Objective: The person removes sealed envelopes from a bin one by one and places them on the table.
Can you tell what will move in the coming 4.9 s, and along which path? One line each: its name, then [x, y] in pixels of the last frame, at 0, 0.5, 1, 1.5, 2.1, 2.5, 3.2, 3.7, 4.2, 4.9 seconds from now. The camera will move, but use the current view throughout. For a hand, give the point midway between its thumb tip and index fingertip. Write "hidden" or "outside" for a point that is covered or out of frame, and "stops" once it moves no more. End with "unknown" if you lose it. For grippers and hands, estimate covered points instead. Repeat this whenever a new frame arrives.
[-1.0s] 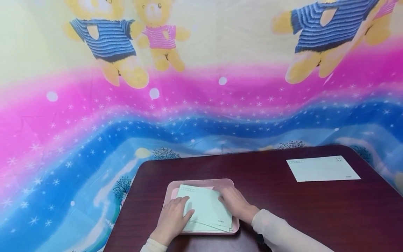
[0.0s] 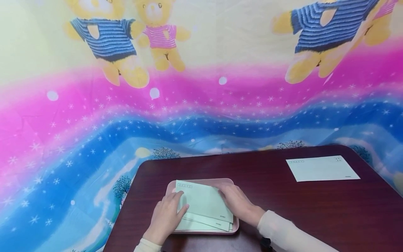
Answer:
pale green envelope: [203, 202] [206, 197] [207, 193] [210, 191] [215, 187] [219, 185] [228, 184] [234, 184] [240, 185] [250, 182]
left hand: [187, 199] [188, 197] [190, 196] [190, 196] [193, 195] [195, 195] [199, 196] [201, 196] [205, 196] [207, 195]
right hand: [216, 189] [217, 184] [222, 183] [225, 181] [231, 178] [237, 177] [246, 176] [254, 177] [260, 177] [271, 176]

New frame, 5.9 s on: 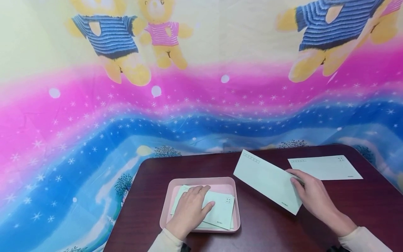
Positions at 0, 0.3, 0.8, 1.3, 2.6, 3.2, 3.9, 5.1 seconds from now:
pale green envelope: [268, 181] [271, 182] [272, 186] [271, 188] [268, 184] [267, 182] [266, 181] [265, 175]
right hand: [291, 175] [293, 176] [293, 178] [291, 181] [288, 177] [283, 173] [279, 172] [264, 179]

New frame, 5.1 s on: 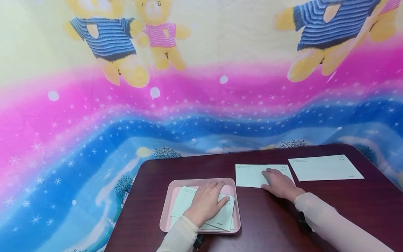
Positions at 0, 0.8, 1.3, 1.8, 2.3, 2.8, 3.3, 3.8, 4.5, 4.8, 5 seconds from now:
left hand: [229, 190] [233, 188] [235, 188] [230, 186] [222, 187] [215, 189] [210, 193] [205, 196] stops
right hand: [264, 180] [264, 176] [262, 174] [254, 173] [245, 175] [236, 183] [230, 193] [226, 202] [225, 203] [225, 206] [225, 207]

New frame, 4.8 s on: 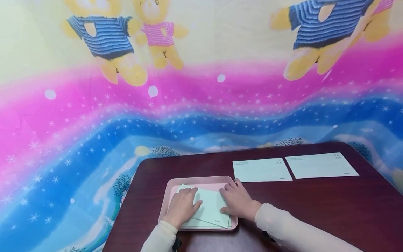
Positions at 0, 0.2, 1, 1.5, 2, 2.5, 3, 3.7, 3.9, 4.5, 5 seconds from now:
pale green envelope: [203, 206] [203, 207] [203, 205] [204, 201] [208, 192] [215, 190] [223, 188] [236, 188] [239, 188] [254, 190] [265, 191]
left hand: [201, 196] [201, 196] [201, 196] [199, 195] [200, 193] [202, 194] [205, 195] [209, 196] [210, 196] [213, 197] [213, 197]
right hand: [223, 203] [223, 205] [223, 194] [221, 186] [225, 179] [234, 178] [242, 176] [257, 176] [261, 177] [276, 180] [288, 181]

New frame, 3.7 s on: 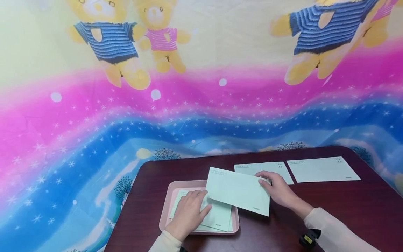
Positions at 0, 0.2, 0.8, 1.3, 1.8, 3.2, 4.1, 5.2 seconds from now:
pale green envelope: [237, 190] [241, 191] [255, 193] [266, 194] [280, 194] [316, 199] [332, 197] [335, 190]
left hand: [211, 199] [211, 199] [214, 200] [215, 200] [217, 201] [222, 204] stops
right hand: [259, 179] [262, 180] [278, 183] [289, 184] [304, 185] [341, 191] [359, 184] [357, 176]

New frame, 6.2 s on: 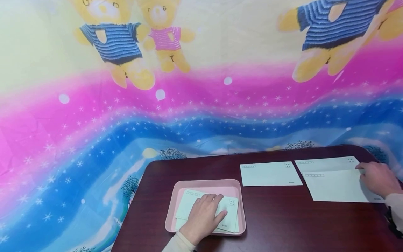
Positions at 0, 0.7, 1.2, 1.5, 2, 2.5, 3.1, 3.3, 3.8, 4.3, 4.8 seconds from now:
right hand: [366, 173] [367, 173] [366, 174] [363, 173] [352, 171] [342, 172] [322, 175] [316, 178] [305, 183] [294, 189] [287, 194]

